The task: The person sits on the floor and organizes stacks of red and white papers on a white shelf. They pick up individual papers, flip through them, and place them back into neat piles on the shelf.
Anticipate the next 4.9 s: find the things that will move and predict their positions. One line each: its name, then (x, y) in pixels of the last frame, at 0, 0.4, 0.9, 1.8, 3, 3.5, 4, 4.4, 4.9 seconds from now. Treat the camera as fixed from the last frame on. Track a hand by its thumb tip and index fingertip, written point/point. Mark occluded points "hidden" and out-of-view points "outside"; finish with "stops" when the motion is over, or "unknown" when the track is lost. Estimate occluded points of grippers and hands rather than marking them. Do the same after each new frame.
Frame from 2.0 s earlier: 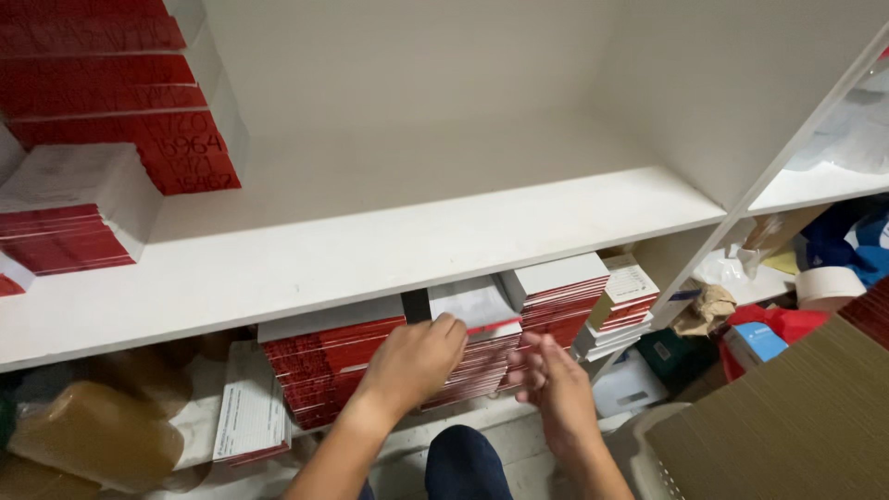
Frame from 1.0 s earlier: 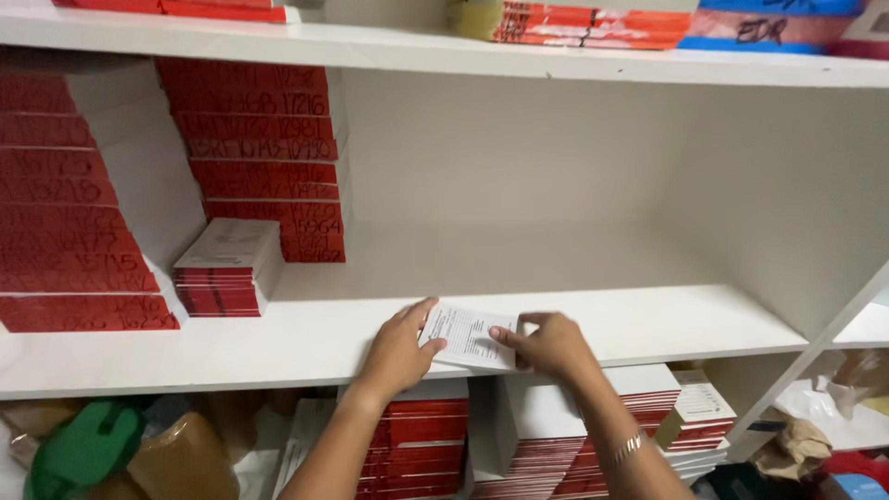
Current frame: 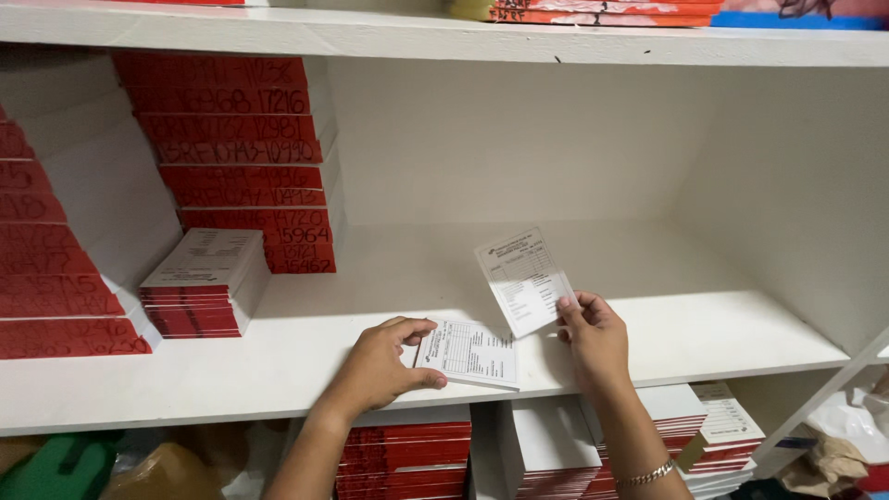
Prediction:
printed form pad with red spine: (469, 354) (471, 353) (474, 355) (467, 359) (441, 355) (437, 355) (437, 354) (467, 351) (469, 357)
loose printed form sheet: (525, 281) (528, 283) (535, 281) (479, 350) (444, 356) (441, 356) hidden hidden hidden
left hand: (446, 386)/(435, 327) (444, 387)/(433, 331) (436, 351)/(435, 346) (418, 342)/(414, 352) (418, 339)/(409, 355) (419, 340)/(408, 358) (431, 352)/(425, 359) (435, 359)/(435, 359) (445, 375)/(435, 331)
right hand: (563, 298)/(562, 302) (567, 300)/(565, 296) (569, 302)/(572, 291) (519, 340)/(510, 332) (424, 374)/(436, 347) (421, 391)/(434, 350) (416, 394)/(432, 348) (519, 343)/(518, 296) (509, 349)/(515, 307)

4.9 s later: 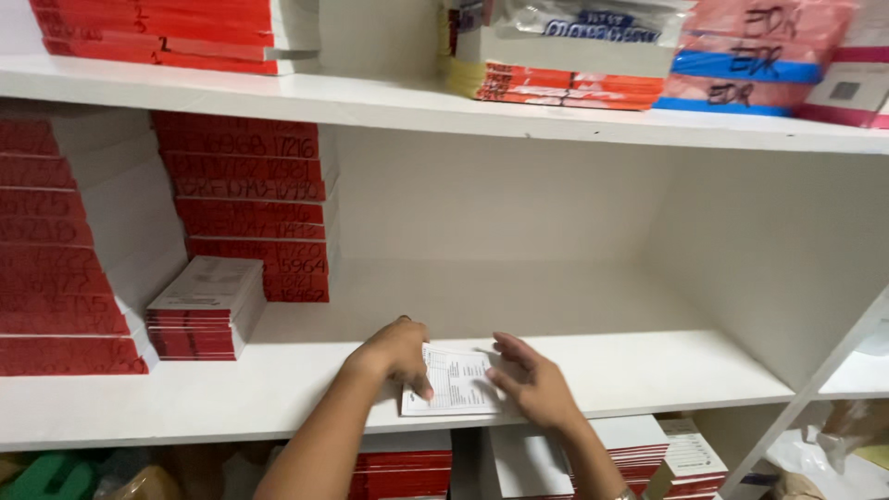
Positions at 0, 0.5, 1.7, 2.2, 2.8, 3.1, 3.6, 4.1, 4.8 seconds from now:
printed form pad with red spine: (453, 382) (460, 356) (352, 345) (251, 271) (204, 277) stops
left hand: (430, 398)/(422, 357) (436, 346)/(431, 332) (281, 365)/(308, 372) (259, 377)/(256, 380) (256, 380)/(248, 381) (227, 360)/(164, 323) (245, 364)/(181, 321) (224, 365)/(189, 317) (217, 374)/(206, 318)
right hand: (490, 375)/(497, 336) (480, 358)/(488, 322) (379, 357)/(378, 359) (276, 290)/(276, 281) (228, 288)/(243, 273) (224, 307)/(240, 281) (249, 313)/(270, 274) (236, 364)/(235, 308) (242, 363)/(222, 313)

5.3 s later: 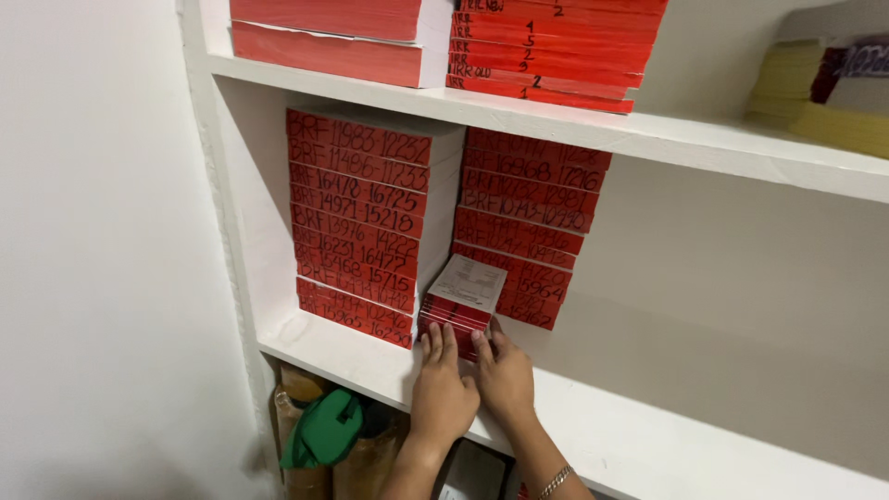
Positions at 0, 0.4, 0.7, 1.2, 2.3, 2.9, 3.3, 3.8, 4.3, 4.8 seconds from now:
left hand: (459, 378)/(445, 323) (465, 368)/(424, 318) (462, 364)/(428, 317) (459, 366)/(434, 316) (454, 374)/(442, 324) (455, 376)/(440, 327) (462, 370)/(457, 314) (462, 371)/(456, 325) (586, 461)/(591, 437) outside
right hand: (477, 331)/(474, 344) (487, 324)/(477, 351) (487, 335)/(492, 322) (475, 339)/(504, 300) (479, 352)/(480, 335) (479, 339)/(498, 324) (477, 330)/(501, 307) (483, 347)/(493, 338) outside outside

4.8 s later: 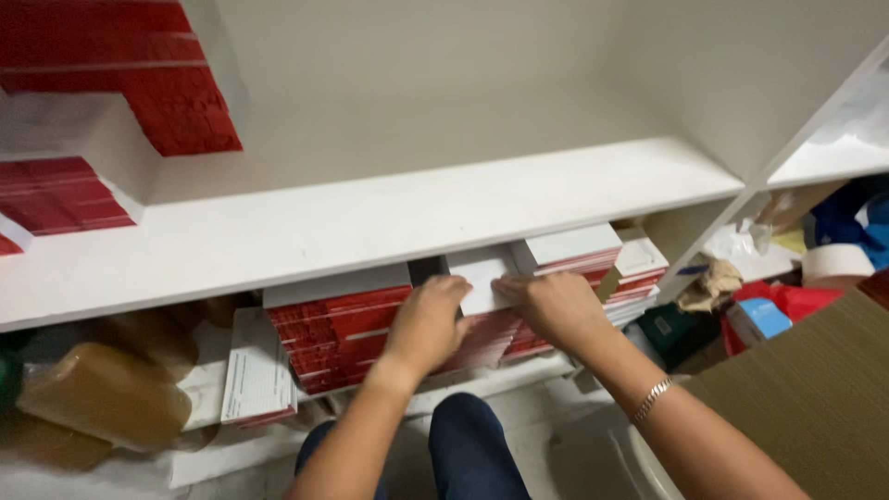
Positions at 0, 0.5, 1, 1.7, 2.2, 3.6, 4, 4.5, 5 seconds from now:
white pad with red spine: (482, 279) (484, 275) (437, 245) (49, 100) (65, 120) stops
left hand: (469, 327)/(471, 291) (454, 312)/(474, 295) (364, 276)/(394, 244) (130, 265)/(129, 255) (113, 263)/(116, 257) (156, 271)/(157, 252) (467, 328)/(473, 297) (476, 321)/(470, 310) (475, 317)/(468, 319)
right hand: (518, 312)/(501, 292) (514, 302)/(506, 294) (480, 263)/(447, 238) (92, 137)/(47, 116) (61, 160)/(48, 139) (462, 373)/(458, 358) (545, 327)/(543, 305) (526, 324)/(514, 300) (516, 317)/(509, 301)

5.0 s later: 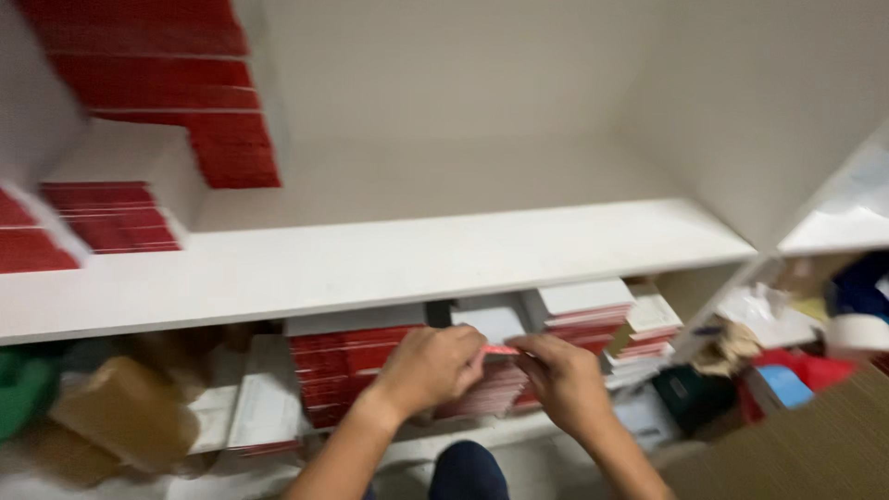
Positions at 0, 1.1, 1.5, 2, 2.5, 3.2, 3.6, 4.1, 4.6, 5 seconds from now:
white pad with red spine: (490, 325) (225, 225) (222, 217) (231, 222) stops
white pad with red spine: hidden hidden hidden (494, 334) (494, 334) (494, 326) (495, 318) (492, 323) (350, 222) (223, 188)
left hand: (477, 359)/(470, 360) (199, 310)/(193, 285) (198, 310)/(192, 286) (203, 306)/(193, 280) (389, 354)/(398, 350) (481, 366)/(484, 347) (484, 343)/(485, 350) (469, 335)/(473, 336) (278, 296)/(246, 258) (235, 313)/(212, 291)
right hand: (517, 361)/(511, 345) (234, 253)/(236, 250) (226, 246)/(232, 240) (234, 271)/(239, 252) (513, 364)/(505, 343) (541, 383)/(539, 361) (541, 375)/(543, 345) (514, 348)/(518, 317) (377, 234)/(381, 220) (252, 218)/(250, 207)

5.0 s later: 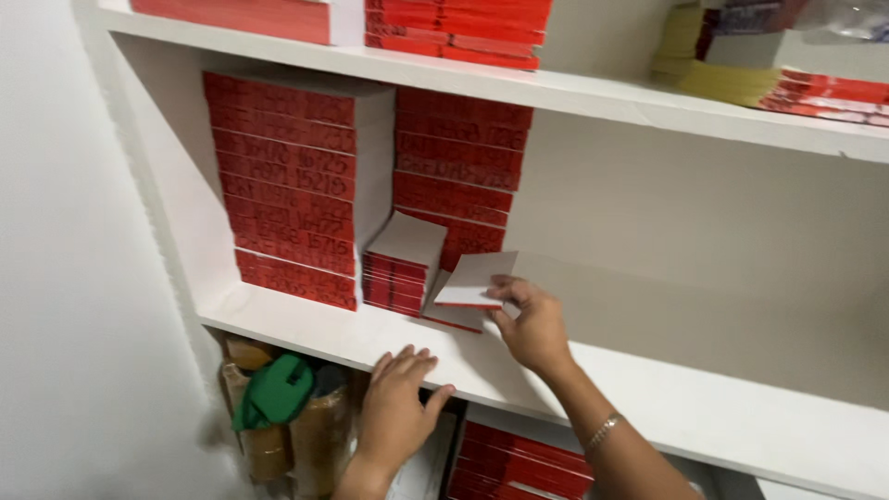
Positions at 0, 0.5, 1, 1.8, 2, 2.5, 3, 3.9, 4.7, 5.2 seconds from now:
white pad with red spine: (476, 279) (457, 293) (455, 293) (463, 297) (463, 297) (463, 297) (463, 297) (463, 297) (463, 297) hidden
white pad with red spine: (693, 498) (693, 498) (693, 498) (693, 498) (693, 498) (693, 498) (685, 493) (698, 488) (549, 365) (470, 293)
left hand: (452, 385)/(436, 358) (447, 384)/(436, 359) (448, 382)/(436, 357) (455, 388)/(442, 358) (465, 400)/(453, 372) outside/(672, 498) outside/(650, 498) outside (487, 380)/(535, 348) (434, 366)/(422, 352)
right hand: (488, 308)/(491, 299) (467, 318)/(467, 305) (461, 319)/(458, 304) (574, 373)/(571, 351) (689, 477)/(679, 452) outside outside outside (627, 360)/(589, 349) (492, 298)/(497, 281)

